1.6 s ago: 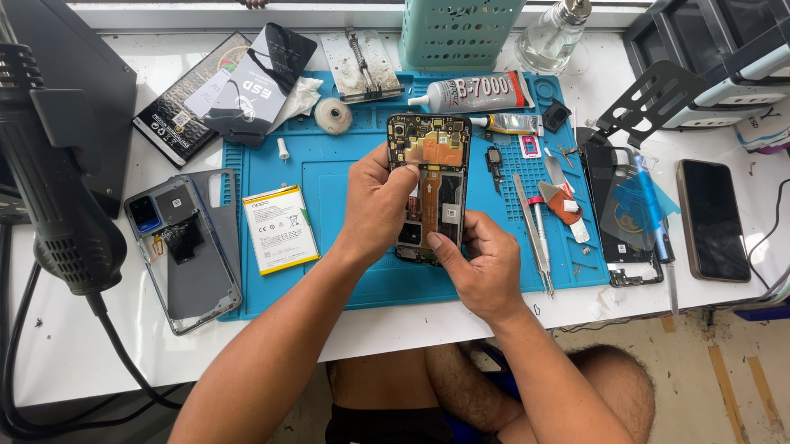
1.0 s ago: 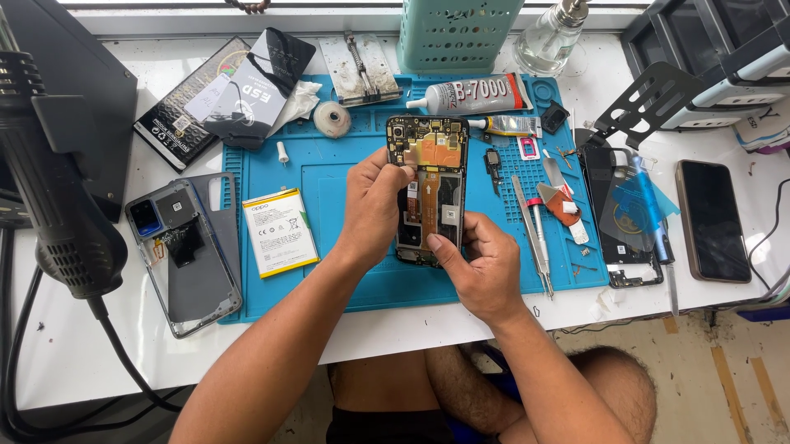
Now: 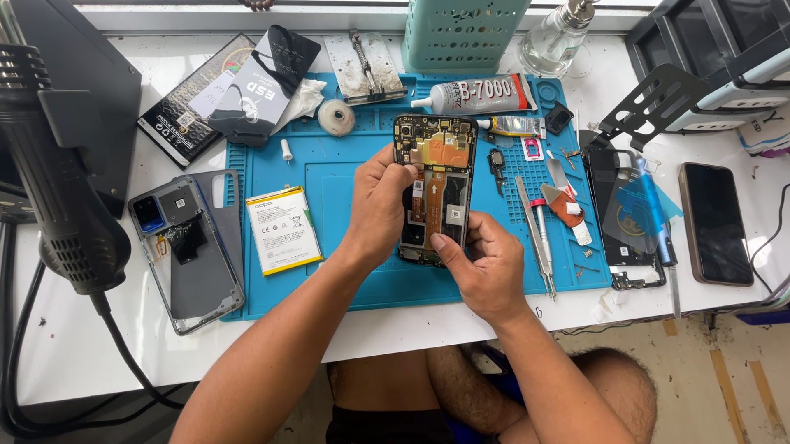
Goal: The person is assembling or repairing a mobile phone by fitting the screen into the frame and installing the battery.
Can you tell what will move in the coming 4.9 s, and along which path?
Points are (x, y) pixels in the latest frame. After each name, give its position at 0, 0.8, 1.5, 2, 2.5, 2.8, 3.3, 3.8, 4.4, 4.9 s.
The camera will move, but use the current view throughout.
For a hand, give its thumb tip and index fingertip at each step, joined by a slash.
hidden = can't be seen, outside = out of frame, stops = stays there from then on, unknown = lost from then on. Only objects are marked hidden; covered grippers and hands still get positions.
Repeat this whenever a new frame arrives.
open phone chassis with exposed circuit board: (433, 191) (433, 189) (435, 190) (457, 179) (456, 180) stops
left hand: (420, 171)/(442, 168) (425, 171)/(432, 178) (433, 161)/(436, 170) (442, 206)/(464, 190) (441, 200)/(463, 193) (435, 193)/(457, 192) (433, 194)/(457, 189) (431, 195)/(458, 187) (440, 206)/(456, 191) (441, 204)/(449, 193)
right hand: (435, 229)/(441, 223) (434, 229)/(441, 223) (432, 229)/(439, 224) (451, 216)/(455, 208) (449, 217)/(455, 211) stops

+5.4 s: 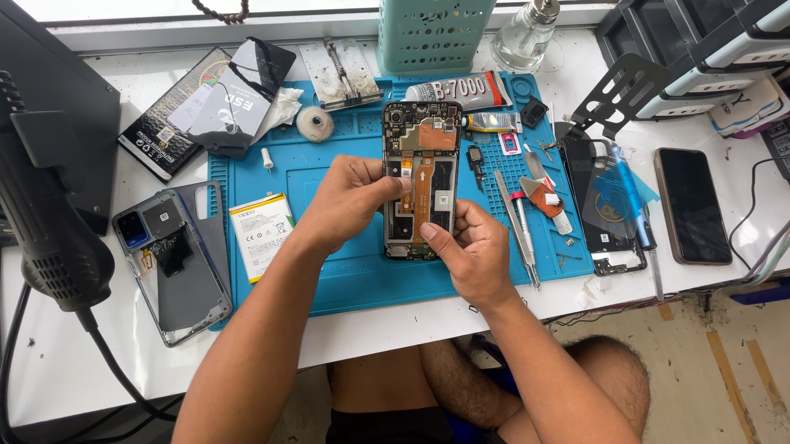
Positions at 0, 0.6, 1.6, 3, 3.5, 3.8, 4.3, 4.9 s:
left hand: (410, 180)/(408, 200) (409, 167)/(384, 202) (410, 160)/(395, 199) (404, 198)/(425, 170) (402, 198)/(426, 164) (407, 193)/(418, 177) (406, 177)/(397, 195) (421, 173)/(415, 195)

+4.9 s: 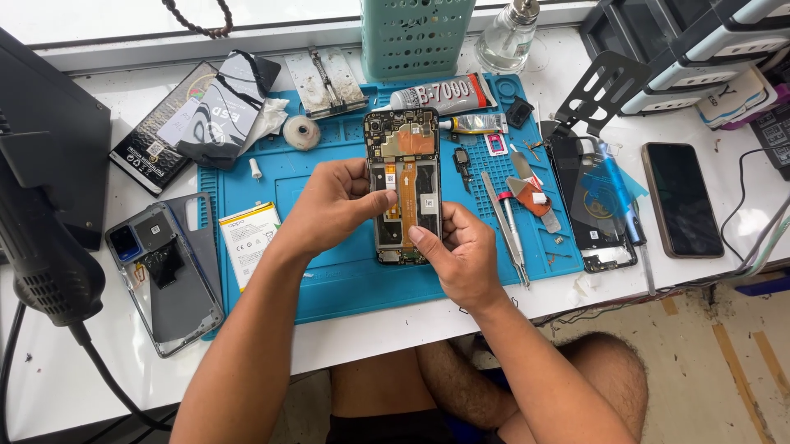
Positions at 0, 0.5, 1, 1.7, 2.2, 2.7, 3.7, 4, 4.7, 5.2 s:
open phone chassis with exposed circuit board: (404, 186) (401, 189) (405, 188) (412, 179) (394, 185) (395, 184) (384, 176) (377, 175) (376, 175) (368, 171)
left hand: (403, 178)/(398, 199) (394, 171)/(382, 205) (399, 162)/(396, 198) (409, 209)/(424, 196) (385, 230)/(437, 153) (379, 209)/(437, 172) (380, 195)/(418, 166) (365, 188)/(409, 161) (360, 187)/(408, 151) (351, 176)/(397, 142)
right hand: (410, 222)/(412, 216) (407, 223)/(410, 217) (410, 223)/(412, 217) (417, 217)/(418, 209) (418, 212)/(390, 192) (439, 213)/(418, 199) (264, 273)/(248, 238) (266, 249)/(266, 230) (247, 250)/(246, 243) (240, 242)/(234, 242)

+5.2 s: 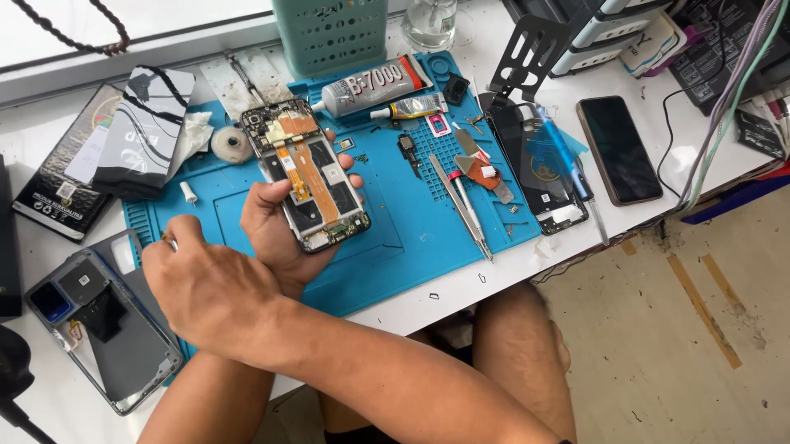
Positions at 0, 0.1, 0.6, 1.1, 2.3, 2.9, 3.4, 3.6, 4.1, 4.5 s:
open phone chassis with exposed circuit board: (305, 175) (310, 175) (292, 162) (333, 188) (351, 193) (340, 186) (341, 189) (353, 196) (364, 204) (374, 200)
white and yellow Oppo battery: (200, 269) (204, 272) (205, 271) (358, 204) (356, 211) (346, 206) (346, 204) (354, 211) (365, 218) (375, 215)
left hand: (286, 185)/(330, 140) (289, 181)/(332, 138) (279, 195)/(329, 157) (320, 203)/(359, 194) (350, 218)/(372, 192) (343, 204)/(377, 188) (343, 205)/(365, 185) (344, 220)/(370, 199) (355, 229)/(378, 199) (341, 217)/(382, 194)
right hand: (181, 275)/(174, 277) (195, 278)/(182, 272) (254, 262)/(235, 242) (384, 201)/(381, 178) (378, 206)/(390, 166) (373, 213)/(380, 176) (398, 201)/(397, 176) (396, 198)/(381, 188) (385, 204)/(377, 201) (395, 199)/(388, 198)

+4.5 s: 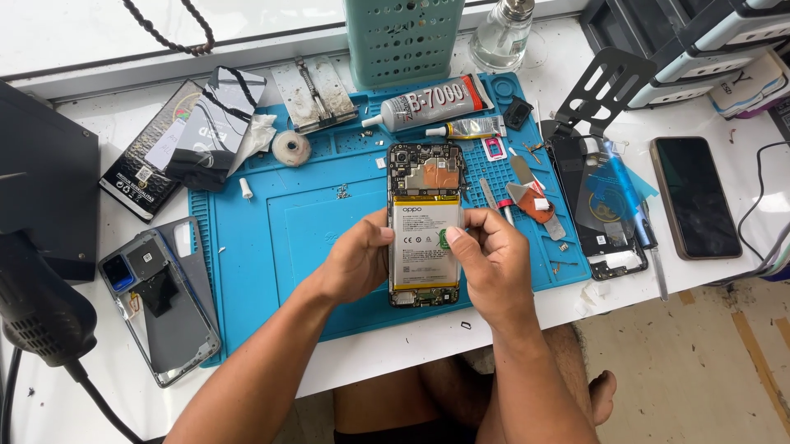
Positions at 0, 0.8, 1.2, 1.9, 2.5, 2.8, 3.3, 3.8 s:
open phone chassis with exposed circuit board: (425, 226) (426, 221) (430, 231) (437, 237) (435, 208) (433, 200) (410, 215) (392, 226)
white and yellow Oppo battery: (425, 243) (428, 237) (428, 250) (434, 252) (435, 226) (435, 218) (415, 234) (397, 243)
left hand: (390, 238)/(433, 220) (402, 228)/(433, 212) (416, 232)/(443, 221) (424, 238)/(448, 228) (423, 247)/(446, 207) (424, 243)/(443, 194) (408, 211)/(412, 201) (397, 201)/(393, 192)
right hand: (447, 228)/(440, 225) (451, 229)/(443, 222) (440, 241)/(457, 246) (454, 216)/(443, 227) (449, 234)/(460, 232) (449, 233)/(439, 217) (431, 242)/(410, 229) (407, 255)/(392, 247)

